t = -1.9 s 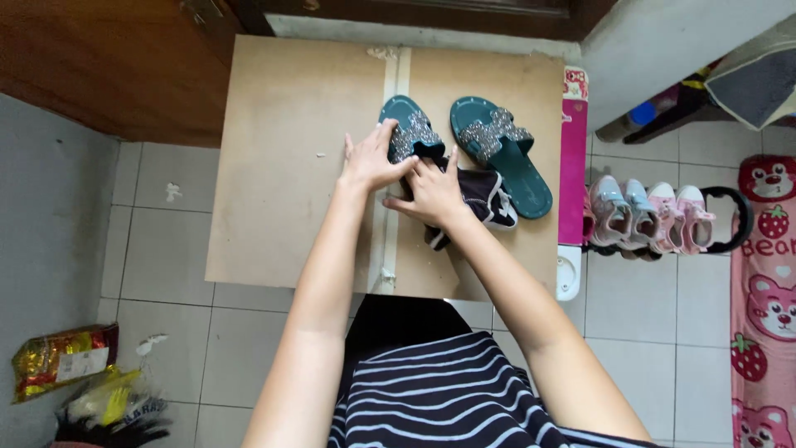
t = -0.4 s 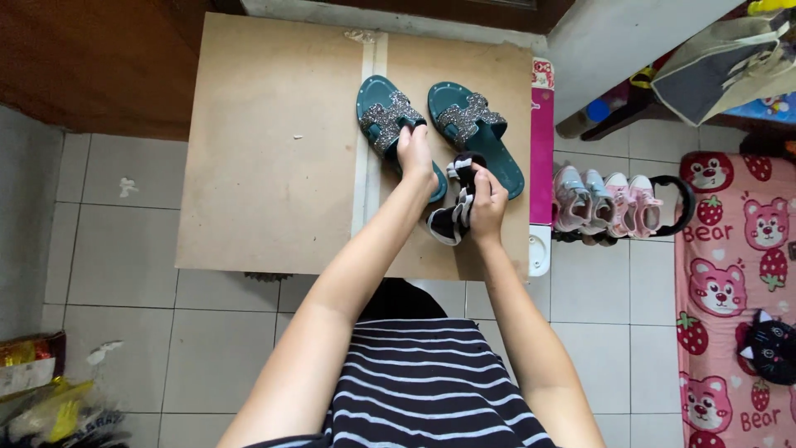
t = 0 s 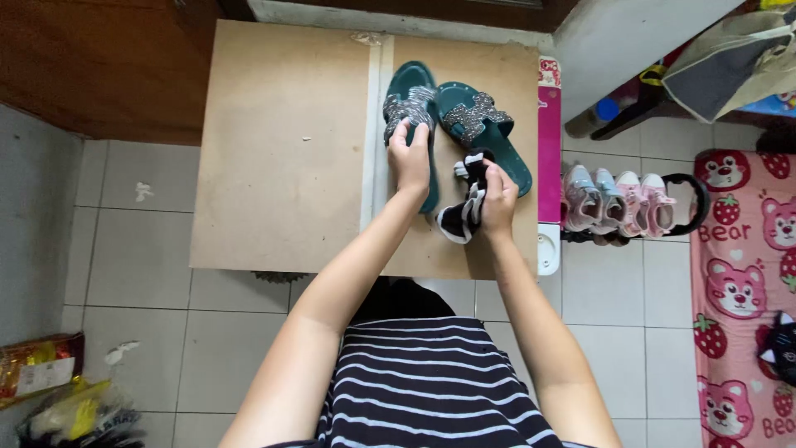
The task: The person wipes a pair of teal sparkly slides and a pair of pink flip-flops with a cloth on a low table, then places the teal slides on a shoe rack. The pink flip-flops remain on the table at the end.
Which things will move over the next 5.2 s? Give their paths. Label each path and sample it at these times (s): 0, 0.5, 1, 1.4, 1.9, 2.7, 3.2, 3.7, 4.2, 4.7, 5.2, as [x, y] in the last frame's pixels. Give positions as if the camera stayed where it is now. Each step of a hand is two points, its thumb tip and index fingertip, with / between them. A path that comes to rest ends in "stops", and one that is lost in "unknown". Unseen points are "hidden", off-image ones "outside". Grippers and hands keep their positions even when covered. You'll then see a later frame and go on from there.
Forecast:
teal sparkly slide: [413, 132] [365, 140] [362, 148] [360, 145] stops
black cloth with white trim: [465, 199] [468, 194] [456, 186] [451, 184] [445, 170] [439, 163] [435, 156] [437, 169] [435, 166] [438, 161] [446, 172]
left hand: [423, 124]/[411, 118] [390, 151]/[379, 141] [375, 150]/[373, 148] [373, 143]/[372, 145] [370, 142]/[369, 146] [375, 144]/[373, 146] [372, 144]/[375, 142] [372, 142]/[373, 142] [373, 140]/[372, 141] [376, 138]/[376, 139] [374, 137]/[375, 133]
right hand: [490, 167]/[481, 159] [501, 160]/[488, 149] [394, 208]/[402, 173] [387, 229]/[395, 184] [364, 200]/[381, 165] [387, 209]/[383, 177] [370, 204]/[381, 173] [394, 221]/[387, 176] [373, 203]/[384, 166] [362, 188]/[369, 151] [406, 197]/[399, 182]

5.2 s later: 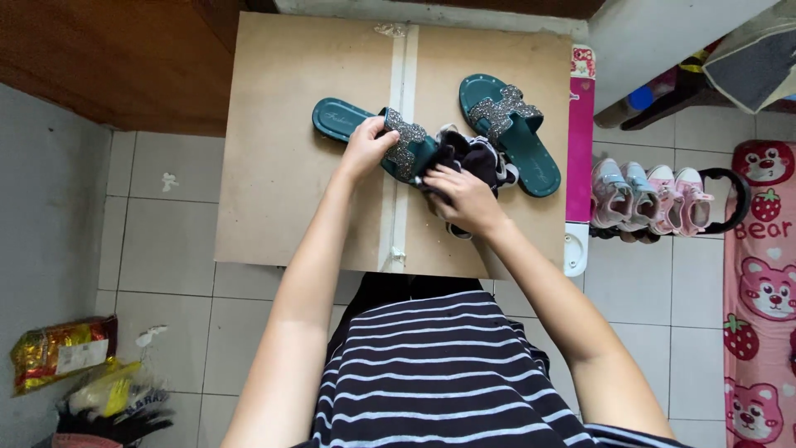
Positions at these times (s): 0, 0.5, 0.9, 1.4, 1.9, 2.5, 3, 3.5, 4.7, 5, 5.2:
teal sparkly slide: [379, 139] [384, 146] [382, 146] [380, 147] [383, 147] [383, 144] [382, 145] [399, 139] [433, 127] stops
black cloth with white trim: [473, 169] [466, 157] [459, 154] [460, 155] [469, 166] [454, 164] [454, 161] [471, 177] [512, 142] stops
left hand: [399, 132]/[399, 128] [404, 142]/[386, 128] [399, 143]/[373, 121] [399, 144]/[375, 121] [407, 139]/[401, 133] [396, 126]/[398, 140] [396, 124]/[397, 136] [400, 105]/[409, 114] [458, 133]/[445, 110] [454, 138]/[453, 130] [469, 137]/[452, 114]
right hand: [431, 195]/[423, 180] [432, 165]/[434, 137] [404, 171]/[418, 116] [417, 175]/[420, 123] [445, 164]/[443, 152] [404, 185]/[400, 158] [401, 162]/[398, 128] [514, 155]/[515, 152] [484, 98]/[491, 98] [481, 113]/[494, 86] [488, 100]/[494, 100]

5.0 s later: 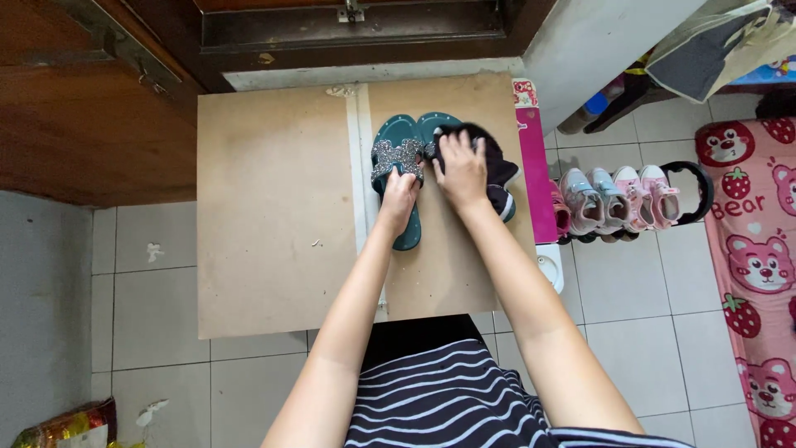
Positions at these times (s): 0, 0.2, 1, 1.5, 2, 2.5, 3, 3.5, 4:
teal sparkly slide: [398, 178] [395, 178] [395, 176] [394, 179] [397, 181] [395, 184] [409, 183] [480, 177] [598, 206]
teal sparkly slide: [458, 154] [458, 154] [458, 154] [459, 168] [444, 171] [442, 174] [456, 170] [519, 155] [604, 167]
black cloth with white trim: [480, 164] [481, 167] [512, 143] [525, 156] stops
left hand: [418, 181]/[416, 174] [431, 180]/[411, 161] [393, 196]/[374, 181] [385, 203]/[365, 185] [388, 200]/[366, 173] [376, 192]/[370, 180] [384, 199]/[378, 181] [452, 199]/[446, 183] [568, 233]/[560, 215]
right hand: [435, 162]/[442, 136] [436, 154]/[442, 152] [491, 158]/[515, 144] [468, 204]/[503, 179] [453, 213]/[488, 188] [455, 205]/[462, 196] [468, 210]/[472, 201] [539, 211]/[544, 198] [646, 235]/[649, 219]

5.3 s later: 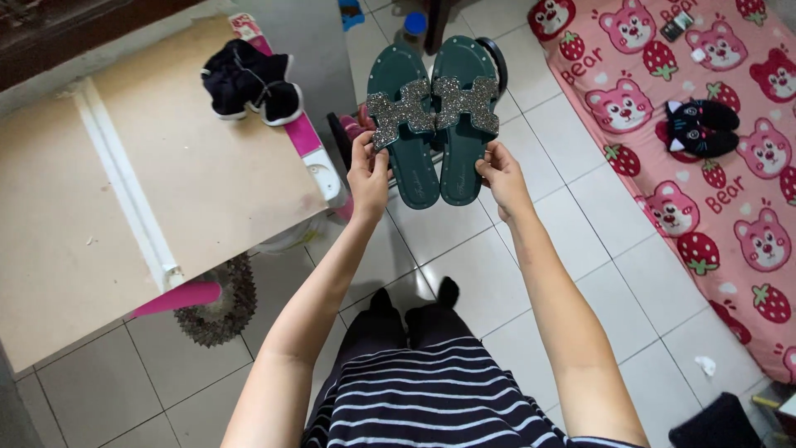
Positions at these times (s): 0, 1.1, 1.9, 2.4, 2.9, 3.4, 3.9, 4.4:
teal sparkly slide: [403, 126] [493, 193] [465, 208] [450, 207] [450, 199] [456, 190] [453, 184] [442, 171]
teal sparkly slide: [464, 119] [524, 180] [495, 198] [480, 202] [477, 195] [480, 186] [475, 179] [461, 170]
left hand: [382, 152]/[377, 136] [481, 217]/[474, 205] [456, 228]/[450, 220] [443, 225]/[437, 219] [444, 216]/[438, 211] [452, 206]/[445, 201] [449, 199]/[444, 195] [438, 182]/[433, 180]
right hand: [477, 163]/[477, 149] [544, 209]/[540, 197] [515, 219]/[510, 210] [499, 221]/[494, 213] [494, 211]/[489, 204] [495, 199]/[491, 194] [489, 190]/[485, 185] [476, 181]/[472, 177]

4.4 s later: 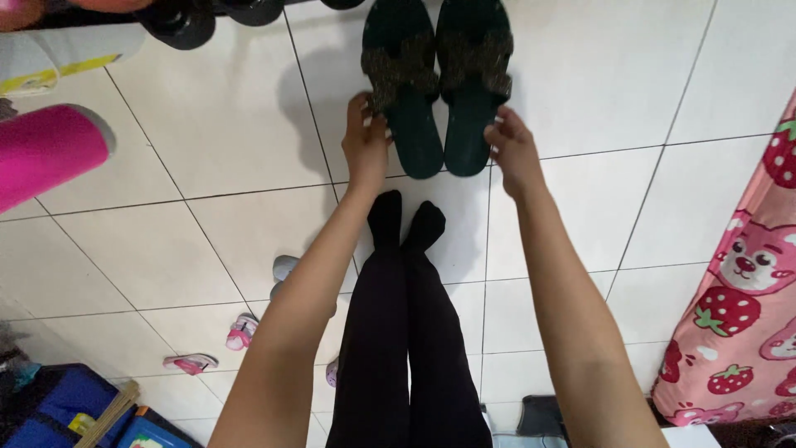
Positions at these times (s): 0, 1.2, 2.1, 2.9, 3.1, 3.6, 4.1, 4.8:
teal sparkly slide: [403, 82] [443, 11] [444, 8] [447, 8] [446, 11] [425, 22] stops
teal sparkly slide: [473, 77] [497, 7] [492, 2] outside [492, 6] [496, 31] stops
left hand: [377, 114]/[368, 93] outside [430, 36]/[419, 19] [430, 25]/[418, 5] [427, 34]/[416, 8] [426, 67]/[404, 39] [431, 108]/[409, 76] [437, 162]/[415, 111]
right hand: [489, 131]/[489, 111] [524, 1]/outside [502, 32]/[501, 10] [502, 15]/[500, 6] [505, 30]/[505, 14] [495, 71]/[521, 37] [494, 111]/[523, 72] [485, 172]/[523, 120]

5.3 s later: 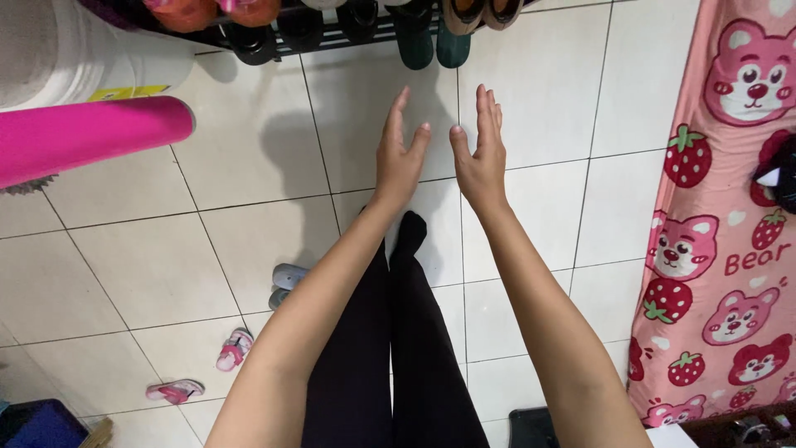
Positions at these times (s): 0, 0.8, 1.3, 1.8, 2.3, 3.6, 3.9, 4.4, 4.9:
left hand: [427, 127]/[406, 90] [422, 176]/[388, 117] [384, 297]/[317, 216] outside unknown
right hand: [457, 128]/[482, 88] [474, 153]/[514, 86] [453, 289]/[504, 182] unknown

